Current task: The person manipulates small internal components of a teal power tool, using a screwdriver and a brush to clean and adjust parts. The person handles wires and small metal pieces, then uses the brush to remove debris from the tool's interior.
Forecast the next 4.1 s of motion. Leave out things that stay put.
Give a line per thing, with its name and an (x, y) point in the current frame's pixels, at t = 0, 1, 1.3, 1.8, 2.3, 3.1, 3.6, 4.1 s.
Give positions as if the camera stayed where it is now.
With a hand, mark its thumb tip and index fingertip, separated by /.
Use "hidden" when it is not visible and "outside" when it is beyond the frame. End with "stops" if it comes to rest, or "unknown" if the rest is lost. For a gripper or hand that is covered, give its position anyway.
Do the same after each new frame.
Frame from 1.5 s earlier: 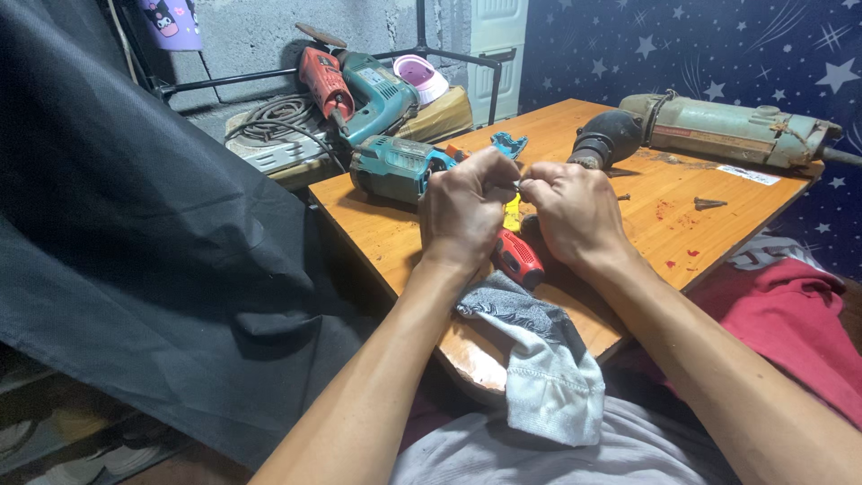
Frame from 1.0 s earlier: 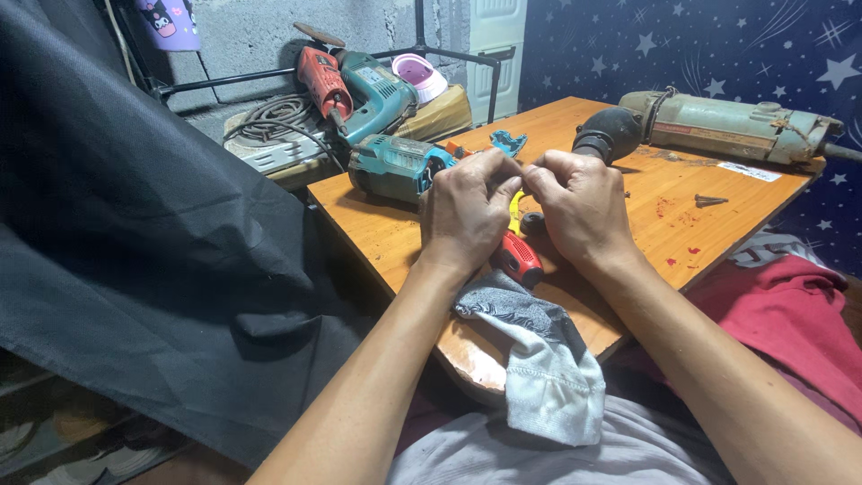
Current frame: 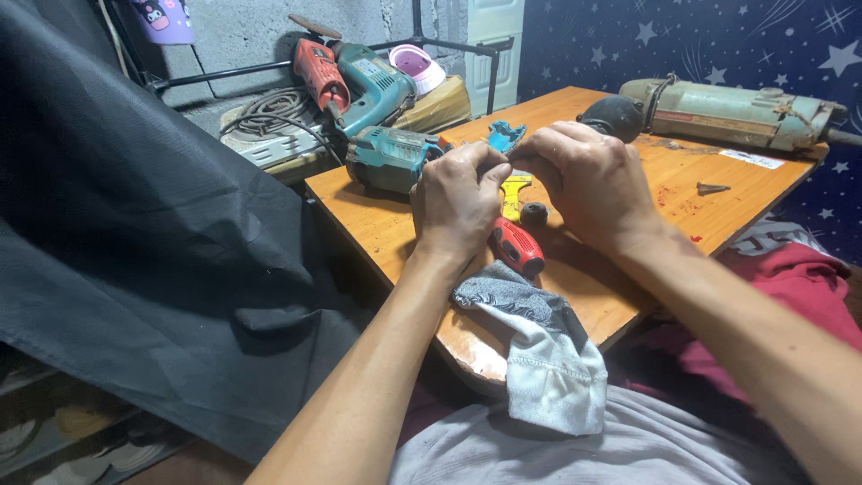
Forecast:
right hand: (520, 161)/(523, 156) (514, 161)/(519, 146) (519, 171)/(515, 161) (530, 178)/(519, 177) (532, 166)/(531, 182) (530, 182)/(519, 165) (511, 158)/(509, 171) (526, 166)/(537, 157)

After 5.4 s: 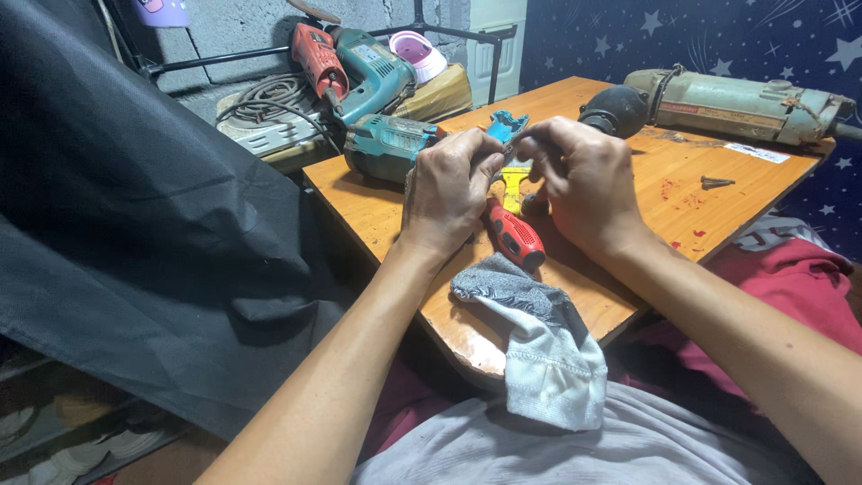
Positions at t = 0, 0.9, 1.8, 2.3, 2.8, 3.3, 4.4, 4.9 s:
left hand: (501, 153)/(497, 149) (503, 152)/(496, 151) (501, 149)/(502, 126) (502, 152)/(501, 146) (496, 146)/(503, 116) (503, 150)/(514, 127) (504, 155)/(503, 143) (500, 157)/(497, 142)
right hand: (528, 142)/(524, 141) (518, 150)/(521, 136) (523, 150)/(528, 134) (516, 161)/(516, 155) (516, 158)/(515, 143) (516, 143)/(517, 143) (517, 162)/(514, 151) (518, 157)/(522, 147)

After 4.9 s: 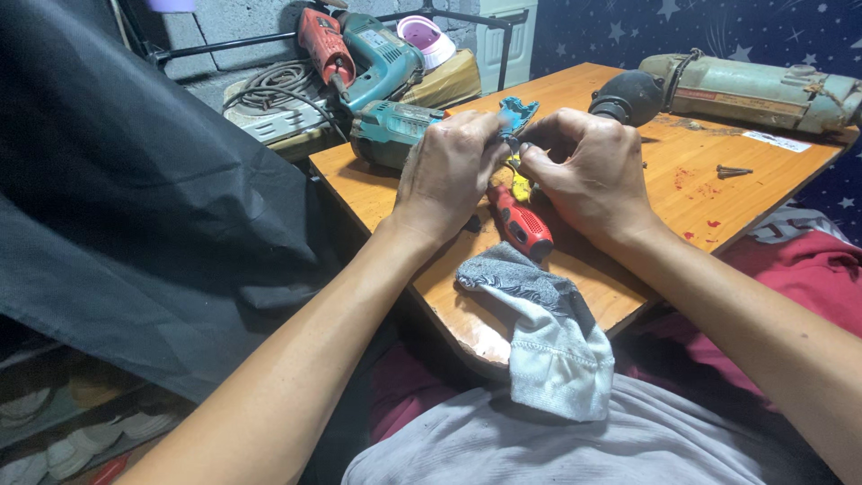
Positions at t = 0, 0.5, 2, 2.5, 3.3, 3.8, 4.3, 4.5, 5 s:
black electrical tape strip: hidden hidden (484, 156) (524, 127) (525, 161) (525, 160) (536, 176) (543, 183) (519, 189)
left hand: (507, 145)/(504, 129) (511, 143)/(499, 138) (469, 164)/(466, 162) (525, 134)/(521, 111) (493, 152)/(509, 146) (535, 181)/(530, 169) (536, 190)/(535, 199) (528, 192)/(520, 204) (514, 191)/(517, 197)
right hand: (525, 146)/(530, 135) (527, 146)/(527, 136) (552, 114)/(532, 123) (546, 133)/(524, 137) (554, 133)/(568, 169) (544, 157)/(537, 178) (554, 180)/(552, 201) (569, 171)/(576, 187) (585, 131)/(591, 168)

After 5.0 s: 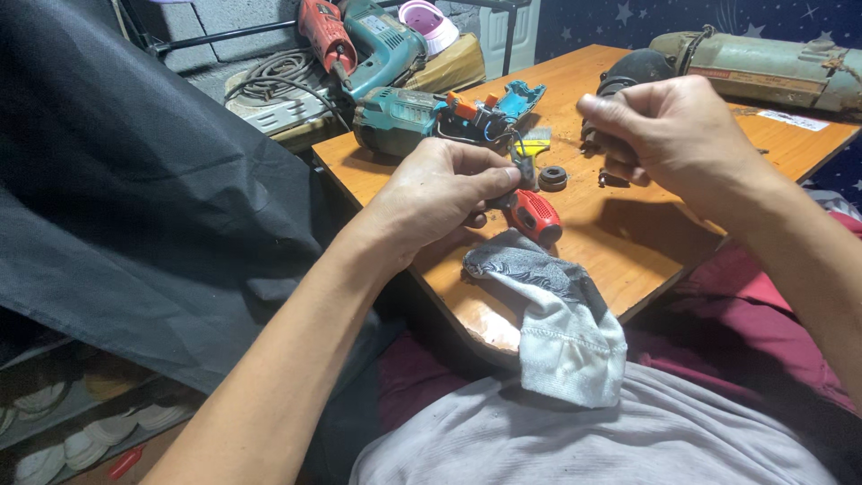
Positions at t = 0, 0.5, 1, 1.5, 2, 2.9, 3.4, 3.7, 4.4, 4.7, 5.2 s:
black electrical tape strip: (524, 172) (539, 140) (536, 142) (534, 145) (516, 136) (515, 127) (509, 126) (508, 121) (506, 123) (508, 106) (502, 112)
left hand: (518, 175)/(522, 181) (536, 164)/(550, 155) (556, 183)/(545, 214) (543, 160)/(541, 149) (516, 133)/(514, 139) (498, 139)/(506, 147) (489, 120)/(502, 144) (493, 132)/(499, 140) (497, 123)/(492, 140) (497, 131)/(493, 143) (496, 129)/(494, 135)
right hand: (592, 111)/(598, 150) (566, 133)/(554, 141) (600, 71)/(593, 85) (539, 160)/(529, 159) (526, 147)/(517, 151) (528, 116)/(525, 115) (523, 123)/(516, 109) (512, 119)/(510, 105) (506, 123)/(505, 106) (495, 126)/(496, 113) (493, 116)/(497, 101)

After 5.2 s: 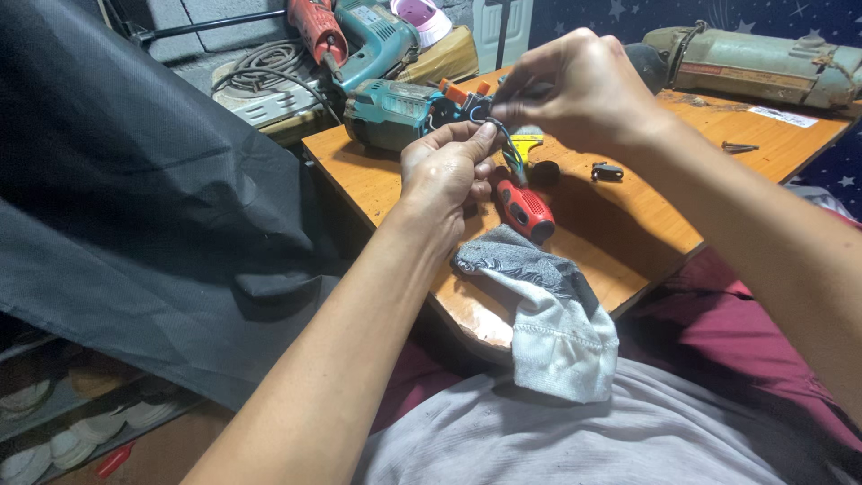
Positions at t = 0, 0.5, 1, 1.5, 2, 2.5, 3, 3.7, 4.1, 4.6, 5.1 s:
black electrical tape strip: (498, 108) (494, 125) (503, 127) (499, 112) (513, 119) (507, 135) (503, 139) (495, 145) (530, 100) (520, 102) (511, 101)
thin power tool wires: (506, 143) (507, 151) (509, 151) (516, 139) (525, 143) (521, 153) (515, 159) (498, 155) (509, 152) (521, 144) (524, 164)
left hand: (491, 125)/(490, 131) (490, 125)/(487, 135) (496, 128)/(495, 131) (478, 115)/(500, 111) (510, 110)/(509, 134) (495, 130)/(498, 158) (496, 129)/(500, 144) (484, 126)/(478, 142) (445, 80)/(483, 85) (504, 129)/(506, 121) (510, 128)/(514, 138)
right hand: (489, 111)/(493, 96) (510, 124)/(512, 113) (510, 128)/(517, 123) (519, 106)/(519, 115) (516, 109)/(514, 115) (516, 119)/(522, 118) (512, 128)/(521, 123) (510, 160)/(503, 143) (513, 130)/(510, 140) (519, 118)/(518, 134) (521, 115)/(526, 116)

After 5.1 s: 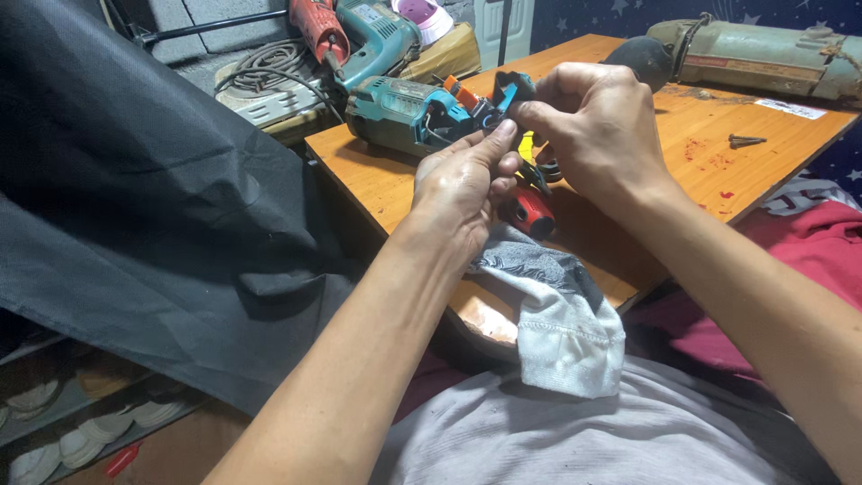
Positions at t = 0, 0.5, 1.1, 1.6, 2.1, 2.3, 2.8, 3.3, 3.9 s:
black electrical tape strip: (512, 92) (514, 101) (498, 111) (497, 95) (492, 115) (497, 110) (498, 111) (505, 128) (509, 120)
left hand: (511, 120)/(515, 130) (513, 124)/(514, 131) (502, 130)/(501, 128) (506, 130)/(503, 137) (506, 136)/(503, 138) (502, 138)/(501, 138) (497, 141)/(506, 134) (476, 157)/(494, 142) (501, 131)/(483, 120)
right hand: (522, 106)/(528, 107) (514, 108)/(521, 114) (510, 111)/(506, 108) (504, 113)/(511, 79) (499, 118)/(504, 122) (511, 127)/(514, 112) (520, 125)/(511, 115) (523, 128)/(523, 121) (521, 118)/(520, 123)

